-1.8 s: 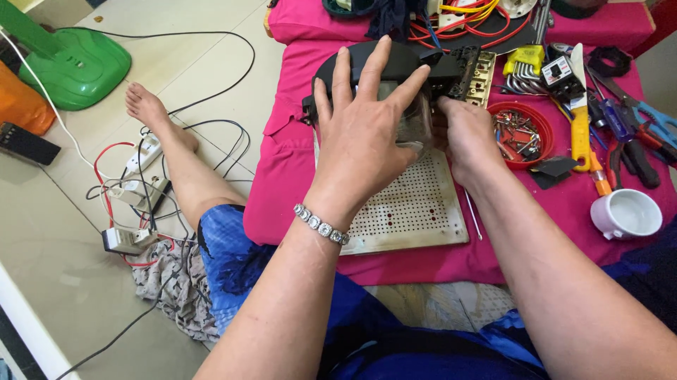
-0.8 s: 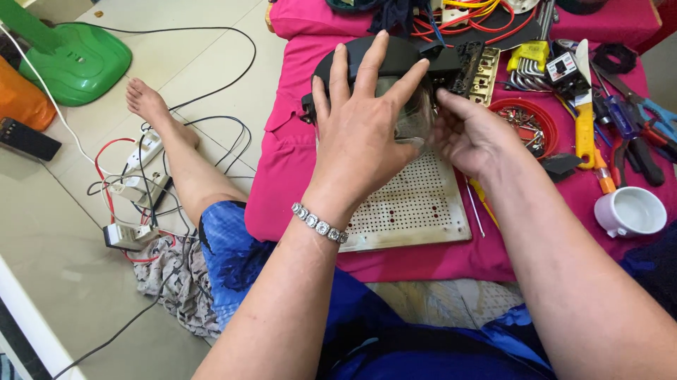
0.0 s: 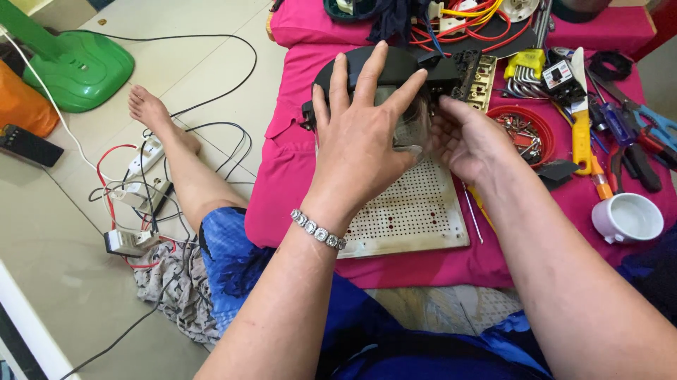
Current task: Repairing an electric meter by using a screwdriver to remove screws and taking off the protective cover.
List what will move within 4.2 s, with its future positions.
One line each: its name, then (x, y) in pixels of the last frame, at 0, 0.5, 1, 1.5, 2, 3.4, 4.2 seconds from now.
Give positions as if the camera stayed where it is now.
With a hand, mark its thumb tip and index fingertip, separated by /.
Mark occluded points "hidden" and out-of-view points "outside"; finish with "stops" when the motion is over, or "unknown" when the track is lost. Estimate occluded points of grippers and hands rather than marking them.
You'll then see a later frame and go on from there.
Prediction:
electric meter with clear dome cover: (386, 98) (386, 98) (386, 99) (384, 99) (381, 102) (368, 120) (394, 129)
left hand: (409, 158)/(421, 72) (405, 155)/(421, 71) (412, 154)/(419, 73) (404, 158)/(419, 71) (401, 166)/(378, 58) (358, 83)/(332, 65) (321, 106)/(319, 99)
right hand: (448, 100)/(440, 107) (446, 105)/(438, 109) (465, 121)/(466, 118) (556, 134)/(555, 131) (515, 108)/(515, 100) (434, 175)/(412, 190) (466, 161)/(455, 144)

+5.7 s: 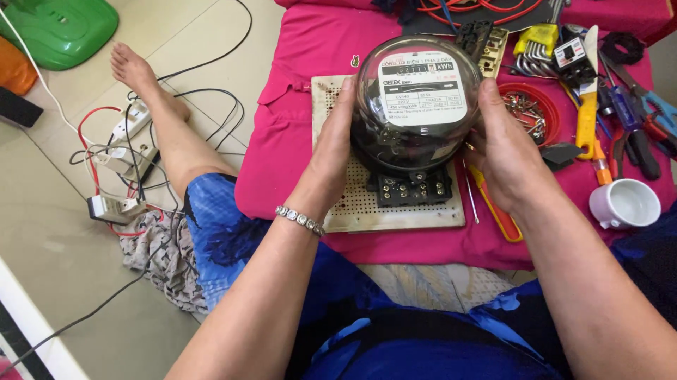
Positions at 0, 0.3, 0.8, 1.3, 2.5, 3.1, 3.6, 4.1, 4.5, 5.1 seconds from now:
electric meter with clear dome cover: (415, 111) (414, 109) (416, 105) (417, 103) (410, 81) (406, 72) (407, 71) (407, 80) (406, 86) (405, 86)
left hand: (352, 78)/(363, 71) (348, 84)/(362, 70) (364, 107)/(354, 76) (370, 110)/(354, 77) (366, 74)/(345, 50) (366, 58)/(343, 36) (367, 58)/(345, 38) (367, 70)/(344, 52) (367, 79)/(345, 58) (366, 81)/(342, 60)
right hand: (492, 73)/(468, 87) (492, 83)/(459, 85) (487, 87)/(454, 82) (488, 87)/(454, 82) (484, 49)/(453, 46) (477, 32)/(447, 34) (475, 32)/(455, 35) (479, 44)/(452, 49) (480, 54)/(452, 55) (477, 57)/(446, 57)

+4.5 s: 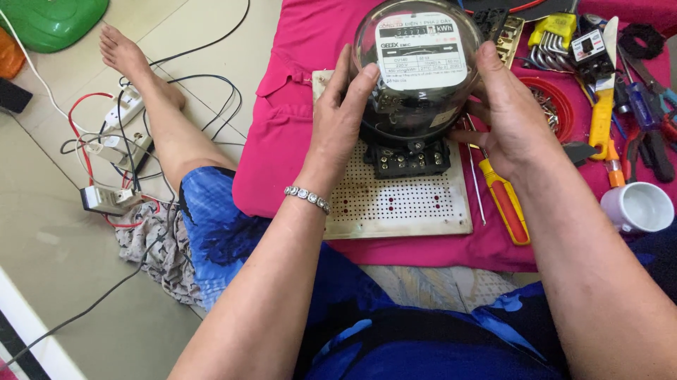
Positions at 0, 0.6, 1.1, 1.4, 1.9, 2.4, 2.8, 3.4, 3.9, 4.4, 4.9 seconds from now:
left hand: (372, 74)/(349, 51) (371, 76)/(345, 53) (372, 89)/(345, 58) (372, 87)/(346, 57) (375, 92)/(350, 61) (375, 91)/(349, 60) (376, 92)/(350, 62) (372, 94)/(348, 65) (372, 97)/(349, 67) stops
right hand: (493, 48)/(461, 49) (489, 50)/(455, 51) (488, 50)/(459, 49) (486, 52)/(455, 52) (484, 58)/(460, 58) (480, 59)/(460, 58) (482, 60)/(463, 57) (480, 63)/(464, 54) (485, 62)/(461, 53) (486, 60)/(459, 54) (482, 83)/(452, 68)

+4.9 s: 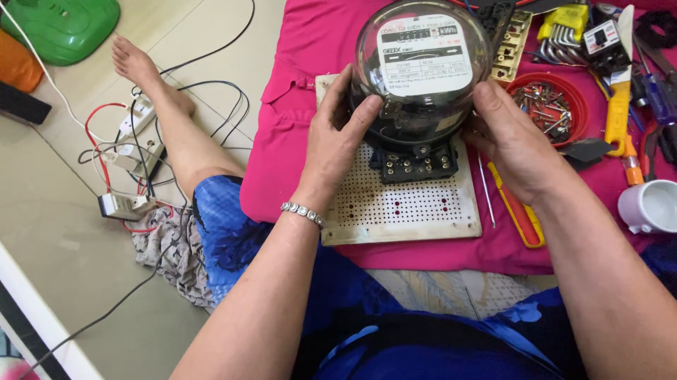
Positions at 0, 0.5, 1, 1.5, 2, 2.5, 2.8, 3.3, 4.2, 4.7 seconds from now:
right hand: (486, 89)/(456, 70) (486, 88)/(458, 65) (487, 87)/(459, 62) (483, 89)/(461, 67) (485, 89)/(458, 66) (483, 90)/(461, 65) (485, 91)/(458, 64) (486, 87)/(461, 67) (564, 119)/(567, 116) (540, 125)/(536, 117)

